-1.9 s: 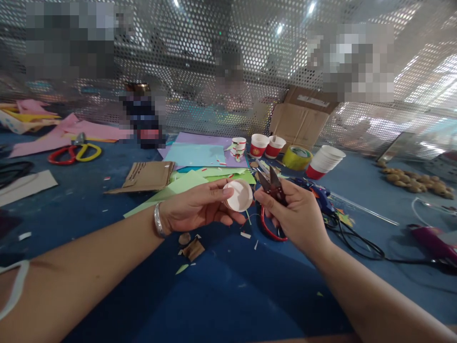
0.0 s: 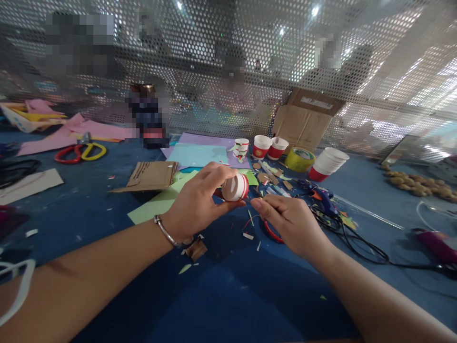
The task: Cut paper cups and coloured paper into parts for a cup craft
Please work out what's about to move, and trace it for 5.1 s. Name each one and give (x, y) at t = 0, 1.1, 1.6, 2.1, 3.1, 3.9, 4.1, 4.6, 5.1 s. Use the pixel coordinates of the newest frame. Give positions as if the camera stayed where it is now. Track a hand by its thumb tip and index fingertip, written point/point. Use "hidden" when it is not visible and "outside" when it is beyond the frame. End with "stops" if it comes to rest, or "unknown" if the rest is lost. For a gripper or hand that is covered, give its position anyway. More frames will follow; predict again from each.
right hand: (252, 200)/(269, 222) (255, 194)/(273, 220) (256, 197)/(274, 222) (258, 194)/(269, 220) (258, 193)/(269, 221) (256, 196)/(270, 223) (256, 195)/(270, 222) (264, 190)/(269, 214) (258, 192)/(270, 219)

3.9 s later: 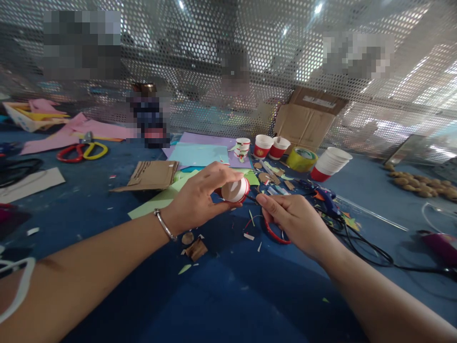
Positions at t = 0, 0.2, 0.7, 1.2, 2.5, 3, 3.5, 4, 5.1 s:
white paper cup base with red stripes: (236, 190) (236, 191) (238, 189) (239, 187) (236, 188) (232, 188) (238, 205) (245, 205) (237, 218)
small metal scissors with dark handles: (261, 200) (261, 200) (266, 195) (264, 195) (261, 200) (260, 198) (266, 205) (265, 210) (264, 216)
left hand: (242, 205)/(244, 182) (243, 206)/(244, 180) (245, 205)/(243, 180) (246, 208)/(242, 178) (233, 197)/(246, 180) (233, 197)/(239, 179) (246, 219)/(251, 210) (247, 211)/(247, 211) (251, 223)/(239, 228)
right hand: (257, 196)/(271, 224) (257, 195)/(271, 223) (266, 190)/(270, 214) (259, 192)/(272, 220) (255, 200)/(278, 224) (253, 198)/(277, 218) (252, 211)/(256, 203) (262, 213)/(252, 206) (256, 222)/(255, 229)

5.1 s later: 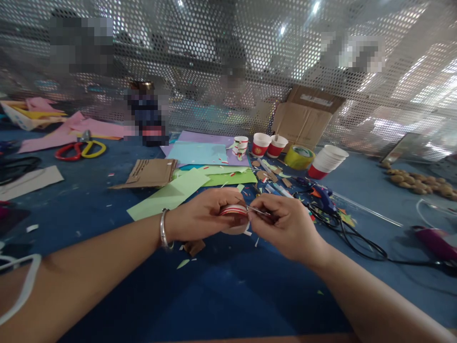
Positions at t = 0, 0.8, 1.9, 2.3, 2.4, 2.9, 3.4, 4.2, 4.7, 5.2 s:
white paper cup base with red stripes: (234, 213) (235, 197) (236, 204) (235, 205) (235, 206) (235, 206) (234, 206) (235, 201) (236, 201) (237, 206)
small metal scissors with dark handles: (260, 212) (259, 197) (261, 205) (260, 204) (260, 204) (261, 204) (258, 204) (261, 203) (265, 182) (264, 184)
left hand: (248, 218)/(236, 223) (249, 196)/(241, 199) (249, 207)/(243, 211) (249, 206)/(238, 210) (249, 207)/(237, 211) (248, 207)/(236, 212) (248, 210)/(235, 212) (247, 203)/(233, 209) (245, 205)/(239, 204) (246, 199)/(249, 194)
right hand: (253, 218)/(251, 224) (254, 199)/(256, 207) (249, 210)/(266, 220) (248, 208)/(262, 219) (248, 208)/(264, 220) (248, 208)/(265, 221) (247, 208)/(263, 223) (249, 207)/(266, 222) (265, 185)/(272, 203) (255, 192)/(263, 204)

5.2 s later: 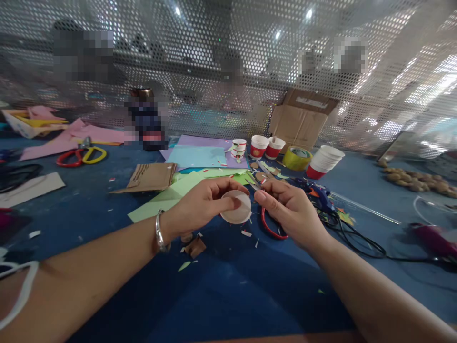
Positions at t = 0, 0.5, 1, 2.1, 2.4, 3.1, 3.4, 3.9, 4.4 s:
white paper cup base with red stripes: (236, 207) (238, 196) (236, 196) (243, 205) (247, 204) (232, 185) (234, 187) (234, 191) (235, 192)
small metal scissors with dark handles: (261, 185) (261, 193) (261, 197) (261, 190) (264, 185) (261, 186) (262, 188) (258, 192) (258, 191)
left hand: (245, 200)/(248, 195) (244, 204)/(244, 182) (246, 200)/(241, 181) (245, 188)/(253, 195) (258, 226)/(250, 186) (240, 205)/(237, 171) (240, 208)/(239, 173) (240, 212)/(243, 178) (242, 212)/(243, 178)
right hand: (253, 193)/(262, 205) (252, 200)/(256, 204) (249, 199)/(254, 204) (254, 198)/(260, 205) (257, 195)/(259, 202) (253, 192)/(262, 206) (254, 191)/(266, 208) (253, 195)/(269, 212) (255, 194)/(272, 212)

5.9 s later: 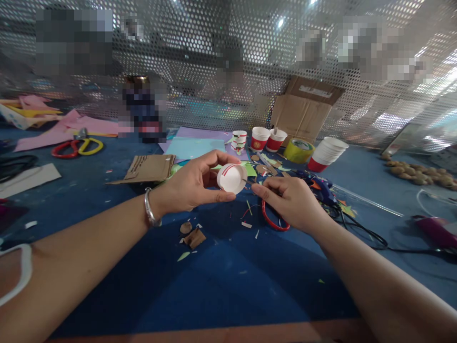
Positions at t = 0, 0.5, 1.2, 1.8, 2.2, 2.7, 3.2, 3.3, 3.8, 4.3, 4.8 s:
white paper cup base with red stripes: (231, 178) (233, 177) (234, 179) (230, 176) (232, 183) (234, 187) (233, 186) (233, 185) (233, 186) (230, 190) (230, 190)
left hand: (236, 200)/(240, 166) (240, 201)/(237, 165) (240, 204)/(239, 167) (237, 197)/(234, 165) (238, 205)/(238, 173) (241, 208)/(242, 177) (235, 206)/(242, 175) (236, 206)/(242, 175) (236, 206)/(242, 175) (238, 198)/(241, 183) (240, 194)/(235, 187)

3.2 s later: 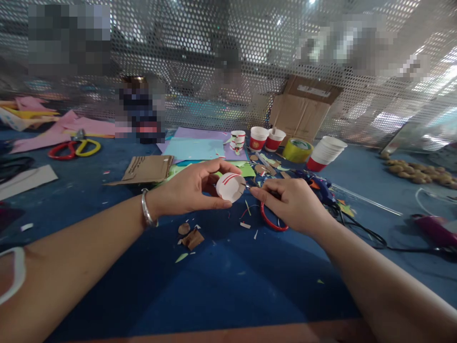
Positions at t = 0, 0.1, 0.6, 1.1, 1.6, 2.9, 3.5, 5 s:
white paper cup base with red stripes: (230, 187) (230, 186) (230, 186) (227, 190) (227, 191) (232, 196) (232, 189) (233, 190)
left hand: (232, 207)/(240, 175) (233, 206)/(240, 175) (233, 207)/(239, 175) (235, 198)/(238, 183) (237, 195)/(232, 187) (241, 201)/(228, 193) (241, 196)/(224, 189) (244, 196)/(226, 193)
right hand: (252, 190)/(275, 205) (252, 189)/(274, 204) (253, 189)/(277, 204) (250, 193)/(273, 205) (246, 190)/(265, 198) (244, 196)/(252, 201) (242, 202)/(255, 205) (246, 197)/(264, 211)

